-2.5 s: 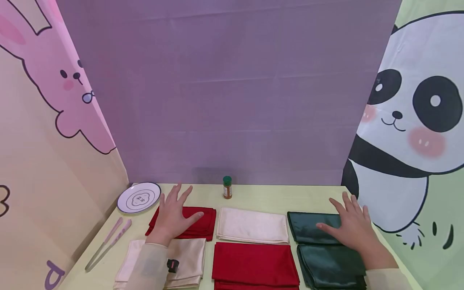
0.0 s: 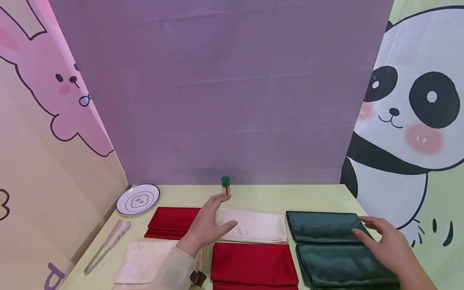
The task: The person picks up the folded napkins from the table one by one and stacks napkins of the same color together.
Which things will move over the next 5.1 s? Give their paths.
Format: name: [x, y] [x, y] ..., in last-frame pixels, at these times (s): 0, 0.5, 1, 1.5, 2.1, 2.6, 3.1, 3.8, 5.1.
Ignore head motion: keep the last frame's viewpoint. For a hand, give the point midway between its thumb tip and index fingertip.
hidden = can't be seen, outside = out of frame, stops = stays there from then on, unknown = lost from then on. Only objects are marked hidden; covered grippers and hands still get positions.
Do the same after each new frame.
folded dark green satin napkin: [341, 265] [341, 265] [341, 265] [341, 265] [341, 265] [341, 265] [341, 265] [353, 275] [351, 272]
left hand: [243, 207] [254, 211] [268, 217] [279, 226] [291, 233] [301, 238] [306, 240] [308, 245] [311, 245]
right hand: [360, 222] [362, 223] [367, 224] [370, 229] [373, 234] [374, 241] [374, 243] [375, 250] [377, 247]

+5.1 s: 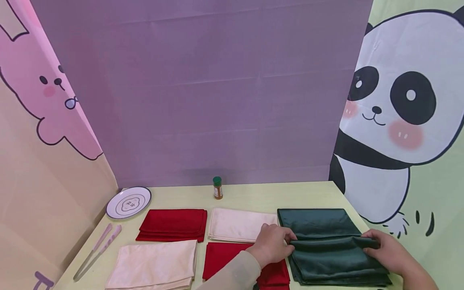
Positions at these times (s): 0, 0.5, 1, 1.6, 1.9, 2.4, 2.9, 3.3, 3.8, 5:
folded dark green satin napkin: [336, 260] [336, 261] [337, 255] [336, 250] [335, 246] [332, 242] [327, 235] [324, 231] [318, 227] [317, 225]
left hand: [302, 240] [302, 240] [303, 234] [302, 230] [301, 226] [299, 221] [295, 216] [293, 213] stops
right hand: [365, 240] [366, 244] [367, 235] [367, 228] [366, 225] [367, 220] [361, 215] [358, 213] [352, 211] [350, 214]

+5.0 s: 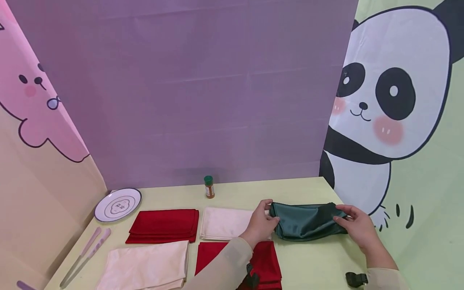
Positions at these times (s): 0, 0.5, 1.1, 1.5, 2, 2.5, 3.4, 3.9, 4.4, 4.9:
left hand: [284, 206] [284, 206] [285, 205] [287, 207] [289, 210] [290, 211] [287, 209] [274, 204] [255, 207] [239, 215]
right hand: [339, 209] [340, 207] [344, 209] [345, 210] [347, 212] [348, 213] [347, 210] [341, 205] [316, 205] [294, 210]

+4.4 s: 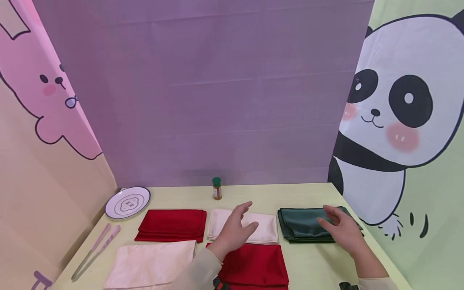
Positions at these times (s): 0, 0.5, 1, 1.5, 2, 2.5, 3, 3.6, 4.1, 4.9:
folded red satin napkin: [246, 267] [246, 267] [246, 267] [246, 267] [246, 267] [246, 267] [242, 261] [241, 259] [241, 262] [241, 258]
left hand: [263, 209] [246, 216] [236, 225] [228, 235] [225, 241] [225, 243] [224, 244] [224, 249] [224, 249] [224, 243]
right hand: [325, 210] [302, 214] [293, 221] [286, 232] [284, 241] [283, 242] [284, 244] [284, 247] stops

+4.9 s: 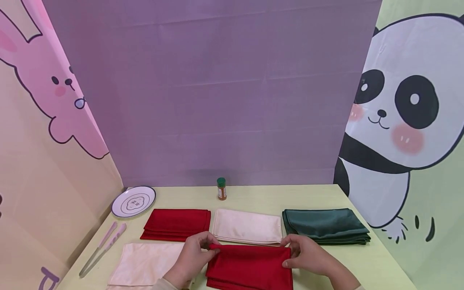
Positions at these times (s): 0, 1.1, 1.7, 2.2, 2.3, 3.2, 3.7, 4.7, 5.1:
folded red satin napkin: [250, 267] [251, 260] [252, 256] [251, 252] [251, 251] [253, 247] [252, 241] [239, 234] [231, 230]
left hand: [228, 244] [226, 239] [224, 235] [222, 236] [223, 236] [227, 236] [225, 230] [214, 226] [207, 221]
right hand: [289, 251] [291, 242] [291, 235] [291, 230] [291, 229] [294, 227] [292, 223] [279, 218] [271, 215]

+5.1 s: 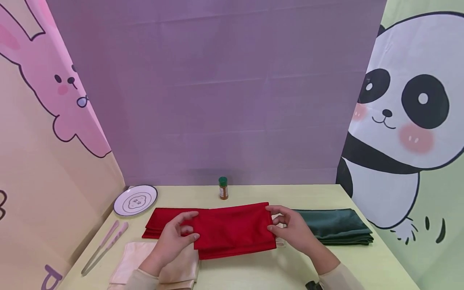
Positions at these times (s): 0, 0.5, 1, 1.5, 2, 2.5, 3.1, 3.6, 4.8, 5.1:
folded red satin napkin: [233, 230] [222, 225] [215, 224] [206, 221] [199, 221] [193, 220] [186, 219] [181, 218] [178, 221] [178, 222]
left hand: [209, 221] [198, 216] [192, 216] [186, 214] [180, 213] [174, 213] [169, 211] [164, 209] [163, 212] [163, 212]
right hand: [274, 215] [263, 211] [255, 210] [248, 209] [240, 209] [234, 209] [227, 207] [221, 208] [216, 213] [216, 213]

